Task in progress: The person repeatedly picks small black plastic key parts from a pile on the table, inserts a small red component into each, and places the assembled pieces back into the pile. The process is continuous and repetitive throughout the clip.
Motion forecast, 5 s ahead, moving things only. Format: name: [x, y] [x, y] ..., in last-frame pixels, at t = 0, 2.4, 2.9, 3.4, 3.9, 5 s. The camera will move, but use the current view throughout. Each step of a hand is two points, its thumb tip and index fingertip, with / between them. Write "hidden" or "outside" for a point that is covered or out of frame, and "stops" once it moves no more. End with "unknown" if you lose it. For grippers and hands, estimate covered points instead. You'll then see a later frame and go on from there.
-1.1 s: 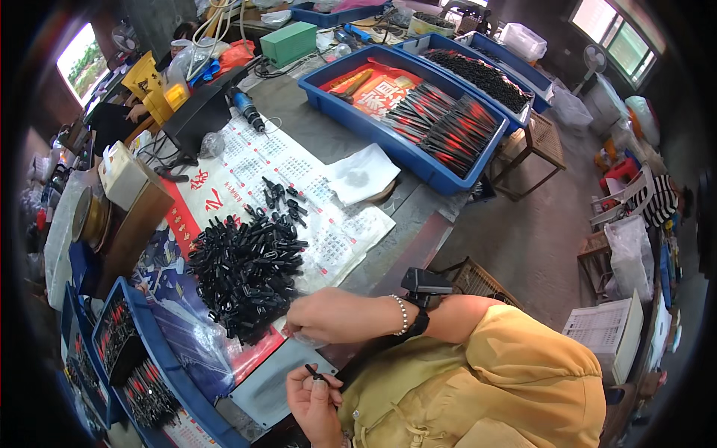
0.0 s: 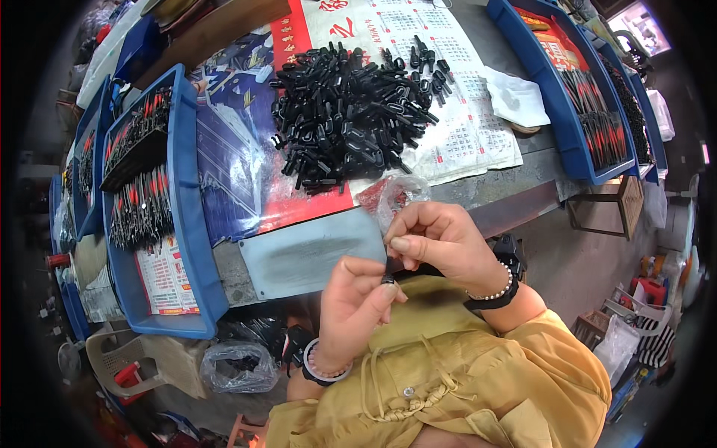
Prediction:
black plastic key part: [389, 272] [397, 282] [399, 280] [392, 276] [381, 296] hidden
black plastic key part: hidden hidden hidden hidden [433, 117] [395, 277]
left hand: [388, 288]/[380, 270] [385, 293]/[388, 266] [388, 295]/[387, 272] [382, 284]/[382, 269] [371, 292]/[377, 280] [389, 284]/[401, 274]
right hand: [396, 242]/[387, 239] [416, 272]/[410, 262] [413, 282]/[408, 273] [410, 277]/[408, 270] [447, 126]/[446, 113] [419, 219]/[421, 212]

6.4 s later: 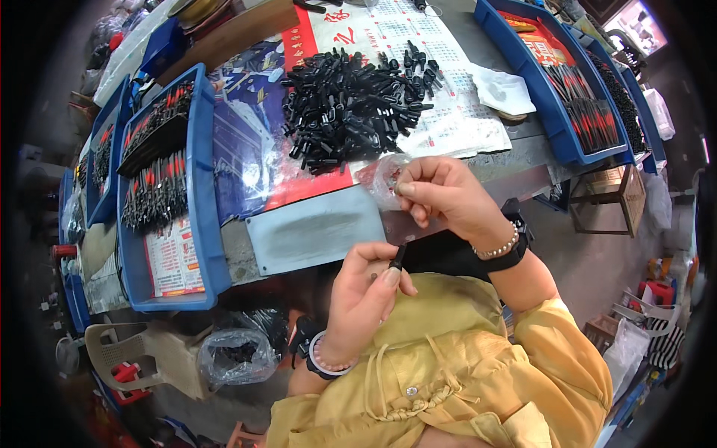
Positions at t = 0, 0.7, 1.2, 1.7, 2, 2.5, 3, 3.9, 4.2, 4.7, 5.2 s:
black plastic key part: [398, 259] [392, 242] [391, 239] [400, 234] [403, 232] [401, 235] [398, 248] [397, 240] [385, 232] [394, 236] [387, 227]
small red ring: [397, 188] [395, 226] [395, 224] hidden hidden hidden hidden [401, 227] [386, 221] [396, 227] [387, 229]
left hand: [390, 271]/[392, 251] [389, 258]/[380, 233] [394, 254]/[382, 227] [401, 256]/[391, 238] [400, 251]/[393, 235] [402, 250]/[389, 230] [403, 258]/[387, 234] [398, 254]/[384, 228] [381, 250]/[376, 221] [388, 252]/[380, 230] [382, 239]/[377, 220]
right hand: [405, 187]/[401, 193] [404, 226]/[397, 220] [401, 237]/[405, 226] [404, 239]/[406, 221] [408, 233]/[410, 213] [411, 217]/[407, 213] [408, 234]/[403, 224] [406, 237]/[409, 220] [404, 232]/[400, 216] [407, 238]/[404, 223] [400, 238]/[396, 225]

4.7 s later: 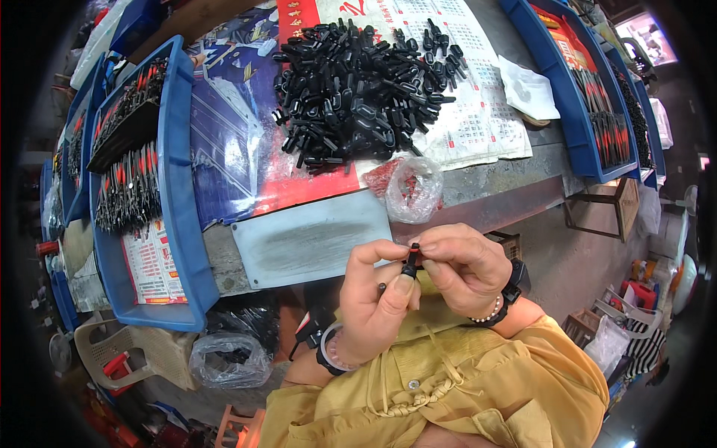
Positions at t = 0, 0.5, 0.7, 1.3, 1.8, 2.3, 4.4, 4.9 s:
black plastic key part: [411, 261] [403, 249] [404, 239] hidden hidden hidden hidden hidden
black plastic key part: hidden hidden hidden hidden hidden [445, 103] [395, 257] [415, 249]
left hand: [404, 280]/[394, 250] [397, 264]/[389, 236] [393, 253]/[405, 226] [345, 247]/[361, 272] [356, 251]/[364, 243] [403, 269]/[415, 257] [390, 270]/[392, 248] [403, 262]/[404, 244]
right hand: [425, 262]/[425, 250] [418, 262]/[415, 250] [442, 225]/[439, 213] [408, 34]/[416, 25] [468, 75]/[463, 67] [446, 107]/[455, 100] [420, 187]/[417, 178] [428, 219]/[422, 215]

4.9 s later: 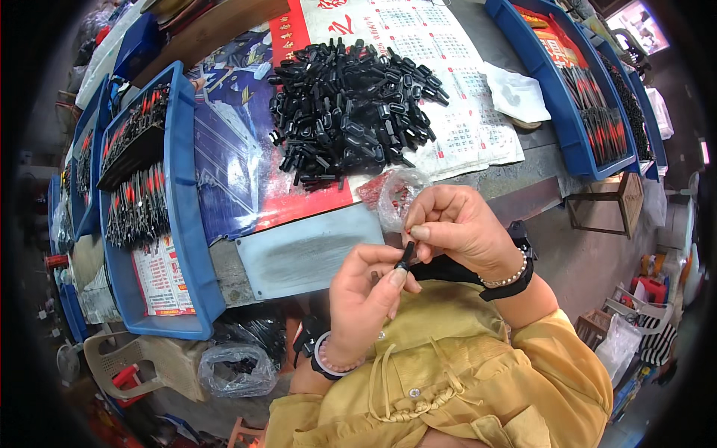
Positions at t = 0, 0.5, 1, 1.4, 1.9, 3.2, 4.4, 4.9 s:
black plastic key part: [406, 258] [402, 262] [401, 270] [396, 267] [396, 268] [385, 286] hidden hidden
black plastic key part: hidden hidden hidden hidden hidden hidden [425, 156] [423, 257]
small red ring: [411, 240] [405, 247] [407, 258] [396, 262] hidden hidden hidden hidden
left hand: [395, 270]/[396, 254] [394, 275]/[390, 257] [403, 289]/[392, 255] [393, 285]/[380, 256] [392, 285]/[382, 267] [372, 269]/[386, 264] [402, 280]/[407, 273] [407, 286]/[400, 254]
right hand: [416, 228]/[411, 225] [415, 245]/[409, 240] [412, 269]/[420, 261] [409, 269]/[410, 259] [412, 275]/[407, 269] [430, 131]/[437, 122] [429, 164]/[435, 149] [424, 264]/[413, 252]

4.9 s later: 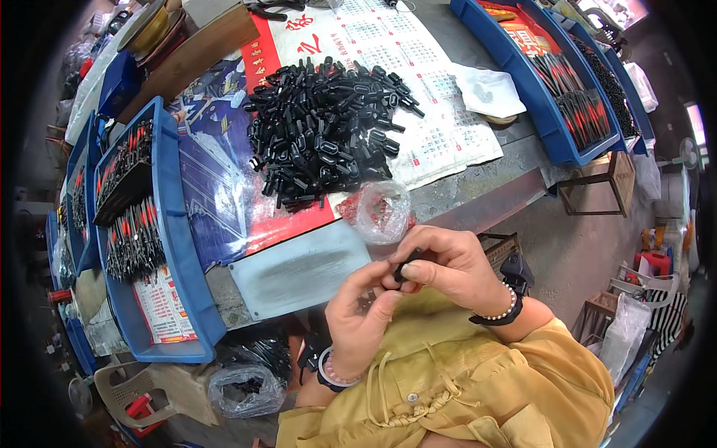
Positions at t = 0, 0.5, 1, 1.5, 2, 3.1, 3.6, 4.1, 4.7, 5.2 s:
black plastic key part: [407, 265] [386, 289] [375, 288] [376, 291] [390, 281] [393, 300] [392, 290] [388, 294] stops
left hand: [395, 294]/[384, 264] [383, 301]/[378, 288] [368, 299]/[369, 282] [372, 300]/[374, 282] [382, 295]/[381, 275] [391, 312]/[381, 287] [392, 314]/[384, 290] [392, 305]/[366, 274] [390, 311]/[388, 296] [388, 313]/[390, 297]
right hand: [406, 272]/[395, 262] [395, 278]/[394, 278] [388, 213]/[386, 204] [395, 201]/[398, 194] [397, 252]/[389, 252] [401, 297]/[398, 286] [401, 295]/[403, 286] [397, 286]/[395, 269] [402, 283]/[395, 279] [408, 282]/[407, 283]

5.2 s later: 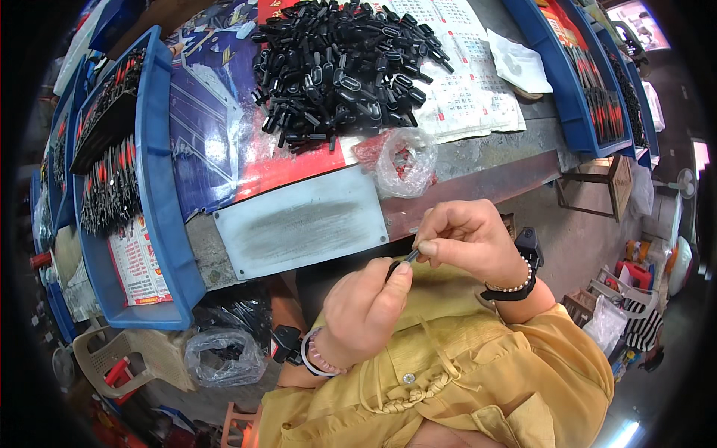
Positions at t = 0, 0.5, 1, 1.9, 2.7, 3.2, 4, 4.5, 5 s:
black plastic key part: [406, 261] [403, 255] [402, 270] [401, 255] [393, 262] [377, 258] hidden hidden hidden
left hand: [398, 279]/[407, 261] [400, 273]/[397, 259] [404, 284]/[392, 256] [394, 274]/[385, 245] [385, 277]/[376, 263] [360, 264]/[382, 243] [319, 258]/[341, 238] [334, 254]/[359, 238] [348, 260]/[372, 243]
right hand: [426, 246]/[423, 247] [420, 252]/[415, 240] [415, 266]/[407, 247] [409, 262]/[417, 240] [408, 276]/[408, 267] [408, 190]/[398, 187] [342, 165]/[342, 158] [337, 167]/[336, 161] [351, 195]/[347, 185]

